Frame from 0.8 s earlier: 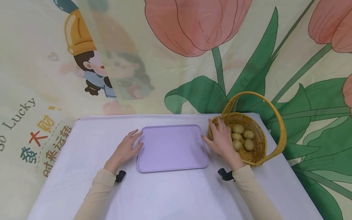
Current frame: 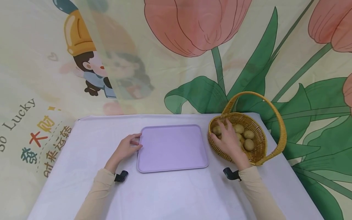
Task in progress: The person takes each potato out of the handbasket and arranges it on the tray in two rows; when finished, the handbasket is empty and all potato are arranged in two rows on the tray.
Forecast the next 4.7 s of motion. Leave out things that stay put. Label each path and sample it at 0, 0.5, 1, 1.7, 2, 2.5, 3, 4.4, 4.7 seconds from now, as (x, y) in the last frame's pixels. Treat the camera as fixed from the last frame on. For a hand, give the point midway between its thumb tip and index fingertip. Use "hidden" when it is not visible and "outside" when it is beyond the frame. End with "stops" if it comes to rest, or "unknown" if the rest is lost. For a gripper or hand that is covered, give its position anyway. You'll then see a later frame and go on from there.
small yellow potato: (217, 130) (217, 130) (217, 130) (217, 130) (217, 130) (219, 127) (217, 124) (164, 134) (156, 134)
right hand: (215, 127) (221, 127) (221, 127) (217, 127) (216, 127) (218, 125) (217, 122) (163, 133) (155, 133)

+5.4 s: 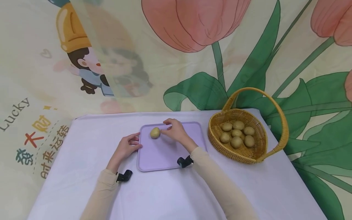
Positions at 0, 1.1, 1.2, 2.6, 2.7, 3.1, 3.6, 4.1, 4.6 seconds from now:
small yellow potato: (227, 126) (227, 126) (227, 126) (221, 126) (221, 126) (222, 123) (210, 117) (186, 120) (176, 128)
right hand: (161, 127) (225, 119) (226, 121) (222, 128) (223, 129) (223, 122) (211, 116) (186, 120) (175, 128)

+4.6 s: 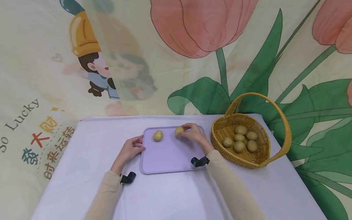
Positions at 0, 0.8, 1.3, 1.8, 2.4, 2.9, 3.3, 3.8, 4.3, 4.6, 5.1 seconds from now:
small yellow potato: (179, 131) (170, 138) stops
small yellow potato: (228, 142) (228, 142) (228, 142) (228, 142) (228, 142) (228, 142) (228, 142) (227, 143) (226, 142) (226, 138) (222, 132)
right hand: (179, 131) (170, 137) (172, 137) (190, 127) (226, 129) (230, 134) (229, 135) (227, 138) (227, 138) (227, 136) (224, 130)

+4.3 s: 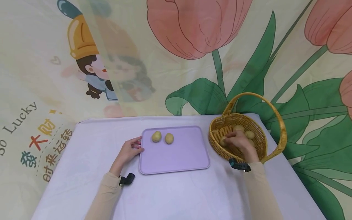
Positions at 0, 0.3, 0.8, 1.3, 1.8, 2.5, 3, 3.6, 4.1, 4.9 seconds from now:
small yellow potato: (224, 141) (223, 138) (220, 132) (214, 129) (205, 127) (187, 132) (181, 138) (184, 143) (182, 139) (184, 139)
right hand: (225, 138) (225, 135) (221, 130) (216, 127) (206, 125) (188, 131) (181, 137) (184, 136) (182, 136) (186, 134)

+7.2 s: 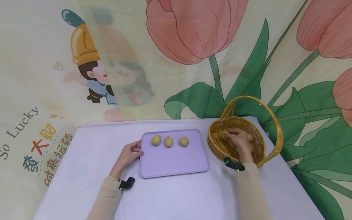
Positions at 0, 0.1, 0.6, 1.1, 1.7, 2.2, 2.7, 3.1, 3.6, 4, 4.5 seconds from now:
small yellow potato: (224, 134) (222, 133) (213, 130) (202, 126) (192, 132) (193, 137) stops
right hand: (226, 132) (224, 131) (215, 128) (203, 124) (193, 132) (194, 137) (194, 139) (194, 139) (193, 141) stops

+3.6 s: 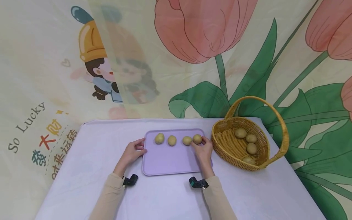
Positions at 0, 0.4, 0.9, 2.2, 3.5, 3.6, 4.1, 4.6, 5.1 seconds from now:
right hand: (196, 140) (195, 140) (195, 140) (204, 127) (243, 125) (243, 127) (242, 128) (241, 128) (238, 128)

